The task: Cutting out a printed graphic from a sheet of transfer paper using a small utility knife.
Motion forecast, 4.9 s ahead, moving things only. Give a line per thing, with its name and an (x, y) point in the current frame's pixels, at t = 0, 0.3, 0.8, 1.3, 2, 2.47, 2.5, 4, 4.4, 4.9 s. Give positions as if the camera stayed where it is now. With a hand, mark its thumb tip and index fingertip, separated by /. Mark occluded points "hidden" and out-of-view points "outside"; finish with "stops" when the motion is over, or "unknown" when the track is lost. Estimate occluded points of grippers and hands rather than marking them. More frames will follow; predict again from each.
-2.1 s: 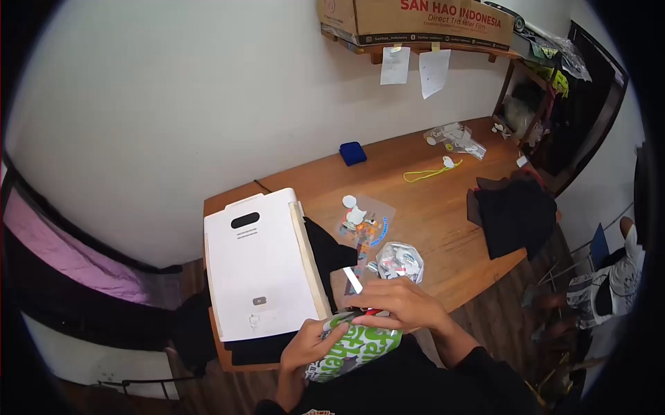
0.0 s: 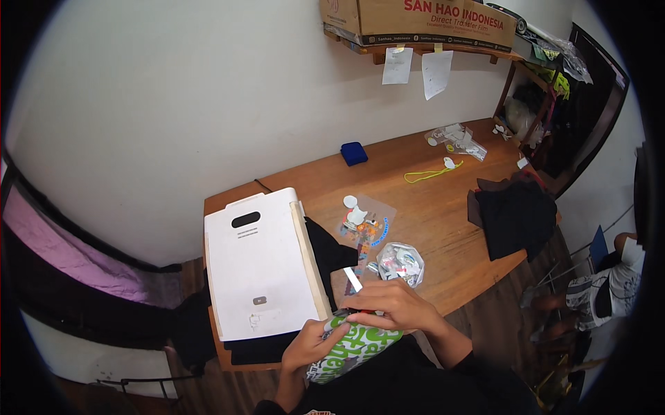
transfer sheet with green lettering: (351, 345) (357, 338) (346, 319) (344, 301) (333, 301) (333, 302) (333, 302) (325, 310) stops
small red-handled snips: (366, 311) (397, 259) (394, 279) (395, 262) (388, 270) (382, 263) (382, 263) (379, 293) (379, 293) (389, 288)
left hand: (343, 327)/(344, 329) (344, 323)/(348, 325) (328, 305)/(330, 296) (341, 309)/(323, 280) (327, 307)/(306, 280) (328, 312)/(307, 283) (328, 313)/(307, 284) (321, 316)/(309, 300) stops
right hand: (350, 317)/(347, 303) (394, 258)/(385, 247) (372, 291)/(369, 271) (368, 268)/(369, 256) (362, 277)/(358, 261) (373, 274)/(363, 253) (375, 274)/(364, 252) (363, 301)/(365, 281) (364, 303)/(366, 281) (371, 292)/(372, 274)

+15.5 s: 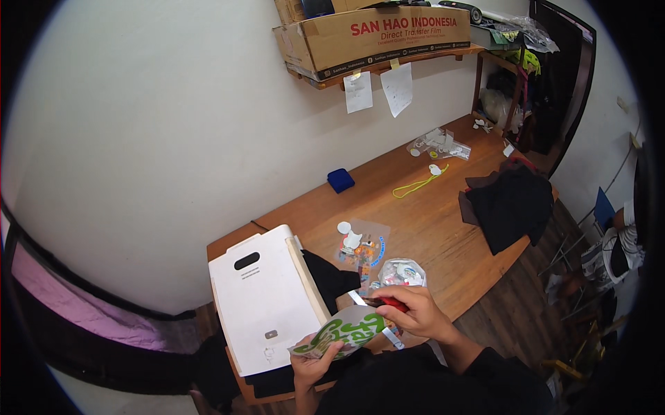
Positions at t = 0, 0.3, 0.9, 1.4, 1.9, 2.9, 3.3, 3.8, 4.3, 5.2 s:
small red-handled snips: (387, 303) (384, 306) (387, 304) (384, 307) (386, 307) (385, 307) (385, 306) (385, 305) (386, 303) (381, 315)
right hand: (373, 313)/(370, 294) (371, 316)/(367, 298) (374, 313)/(370, 295) (372, 317)/(369, 299) (374, 316)/(370, 298) (373, 317)/(369, 299) (372, 316)/(369, 299) (373, 313)/(369, 298) (374, 312)/(367, 296) (369, 324)/(368, 308)

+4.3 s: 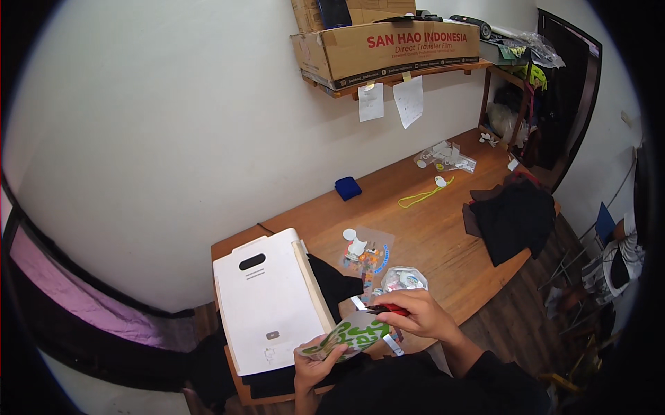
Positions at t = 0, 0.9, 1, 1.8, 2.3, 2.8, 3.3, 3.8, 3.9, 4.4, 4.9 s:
transfer sheet with green lettering: (347, 336) (343, 345) (343, 345) (338, 347) (343, 349) (346, 352) (343, 349) (346, 346) (347, 346) (353, 346) (358, 343)
small red-handled snips: (389, 309) (384, 321) (383, 321) (378, 330) (378, 332) (379, 332) (380, 328) (383, 323) (384, 322) (393, 318) (397, 314)
left hand: (338, 346)/(336, 338) (336, 353)/(332, 345) (336, 353)/(332, 346) (327, 354)/(326, 345) (331, 357)/(328, 349) (333, 361)/(327, 350) (330, 359)/(325, 347) (334, 355)/(331, 344) (336, 355)/(332, 344) (342, 355)/(338, 343) (347, 350)/(344, 340)
right hand: (377, 317)/(371, 302) (372, 329)/(371, 313) (371, 330)/(371, 313) (364, 336)/(366, 320) (363, 340)/(364, 322) (366, 340)/(366, 322) (366, 336)/(367, 319) (370, 333)/(369, 315) (372, 332)/(372, 315) (380, 326)/(379, 311) (385, 324)/(383, 307)

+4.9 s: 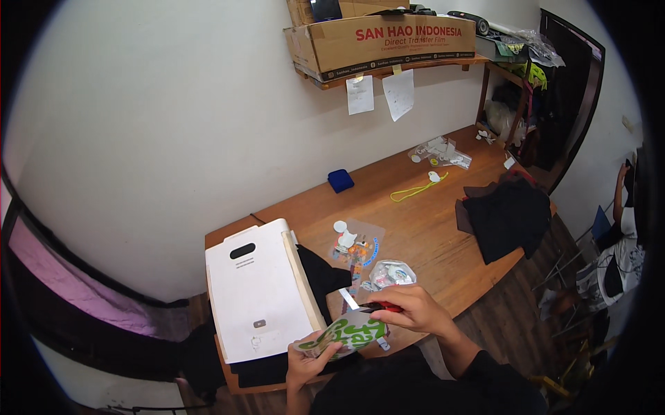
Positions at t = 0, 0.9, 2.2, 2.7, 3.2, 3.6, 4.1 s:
transfer sheet with green lettering: (345, 335) (339, 333) (329, 304) (334, 314) (343, 297) (335, 307) (356, 332)
small red-handled snips: (382, 307) (381, 298) (381, 263) (375, 255) (406, 254) (389, 271) (382, 297)
left hand: (333, 342)/(331, 331) (330, 339)/(326, 328) (308, 333)/(293, 307) (308, 332)/(305, 306) (292, 305)/(272, 289) (305, 307)/(282, 285) (317, 316)/(316, 308)
right hand: (370, 317)/(369, 300) (362, 313)/(363, 288) (361, 265)/(361, 259) (356, 272)/(350, 257) (381, 259)/(382, 244) (368, 279)/(364, 261) (366, 309)/(359, 302)

